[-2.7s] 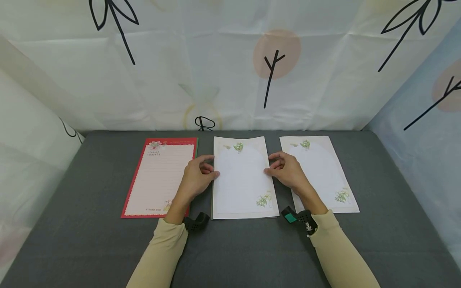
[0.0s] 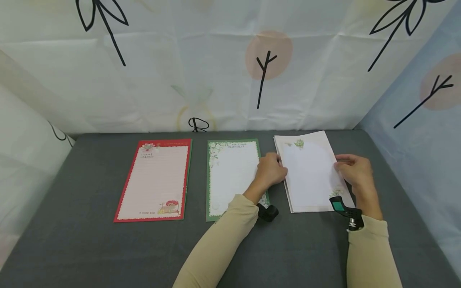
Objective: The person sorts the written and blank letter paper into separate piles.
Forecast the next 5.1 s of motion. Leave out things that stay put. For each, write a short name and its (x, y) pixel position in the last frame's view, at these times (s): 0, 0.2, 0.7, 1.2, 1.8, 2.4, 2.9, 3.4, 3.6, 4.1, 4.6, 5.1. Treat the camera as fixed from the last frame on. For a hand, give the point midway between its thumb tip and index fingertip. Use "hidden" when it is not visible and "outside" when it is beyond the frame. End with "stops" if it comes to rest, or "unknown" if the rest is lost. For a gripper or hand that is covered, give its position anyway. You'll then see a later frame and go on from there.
left hand: (282, 164) (283, 170) (284, 166) (264, 164) (211, 157) (206, 162) stops
right hand: (338, 161) (337, 162) (334, 160) (315, 154) (278, 156) (260, 163) stops

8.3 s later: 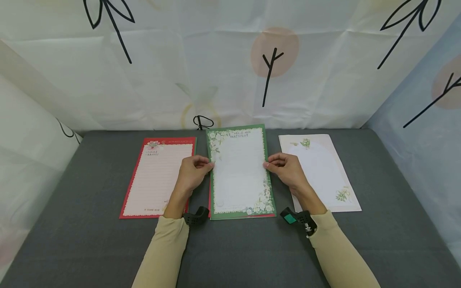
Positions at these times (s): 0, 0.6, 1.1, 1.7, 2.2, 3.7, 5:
green floral-bordered letter paper: (239, 171) (239, 169) (238, 169) (232, 166) (197, 163) (165, 175) (164, 175)
left hand: (211, 164) (210, 159) (209, 157) (201, 159) (164, 155) (141, 156) (210, 163)
right hand: (265, 164) (266, 162) (266, 164) (260, 164) (225, 163) (195, 166) (265, 162)

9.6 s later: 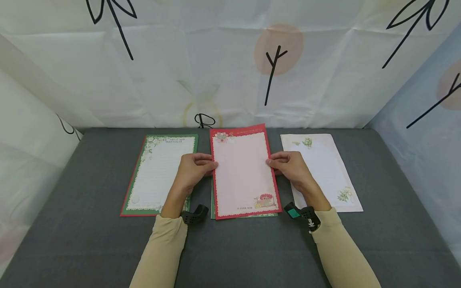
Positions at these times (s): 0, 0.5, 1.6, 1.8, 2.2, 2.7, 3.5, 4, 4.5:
red-bordered letter paper: (243, 170) (245, 168) (269, 162) (290, 159) (316, 158) (319, 168) stops
left hand: (214, 161) (216, 161) (240, 158) (261, 156) (287, 154) (293, 162) (285, 161) (242, 156) (208, 157)
right hand: (267, 161) (270, 158) (297, 153) (317, 151) (343, 151) (346, 159) (345, 157) (291, 160) (268, 162)

